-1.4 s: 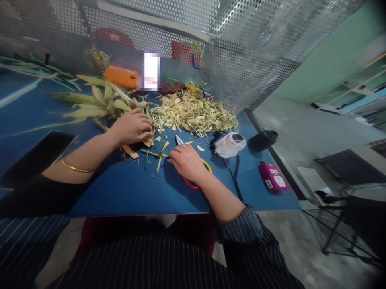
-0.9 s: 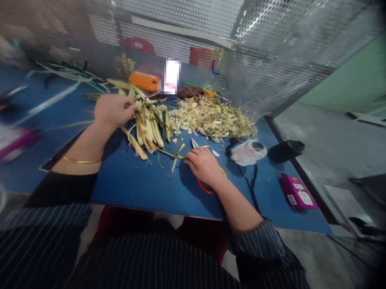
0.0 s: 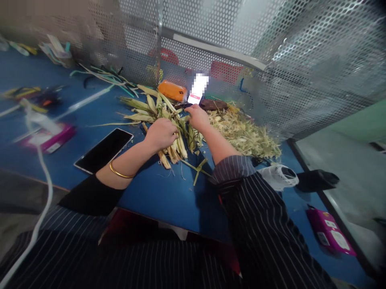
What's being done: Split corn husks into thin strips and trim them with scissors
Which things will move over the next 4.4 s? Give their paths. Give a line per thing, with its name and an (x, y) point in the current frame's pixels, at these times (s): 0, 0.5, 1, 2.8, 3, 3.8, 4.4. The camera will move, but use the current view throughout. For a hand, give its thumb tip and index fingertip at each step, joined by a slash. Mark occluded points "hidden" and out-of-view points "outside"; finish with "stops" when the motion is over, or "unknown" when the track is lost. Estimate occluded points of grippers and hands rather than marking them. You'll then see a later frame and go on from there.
long pale green corn husk: (183, 115) (223, 101) (218, 139) (288, 130) (265, 130) (218, 129) (220, 130)
right hand: (191, 117)/(185, 113) (234, 107)/(230, 110) (224, 148)/(222, 150) (285, 139)/(277, 148) (264, 140)/(261, 150) (232, 149)/(230, 150) (230, 151)/(226, 149)

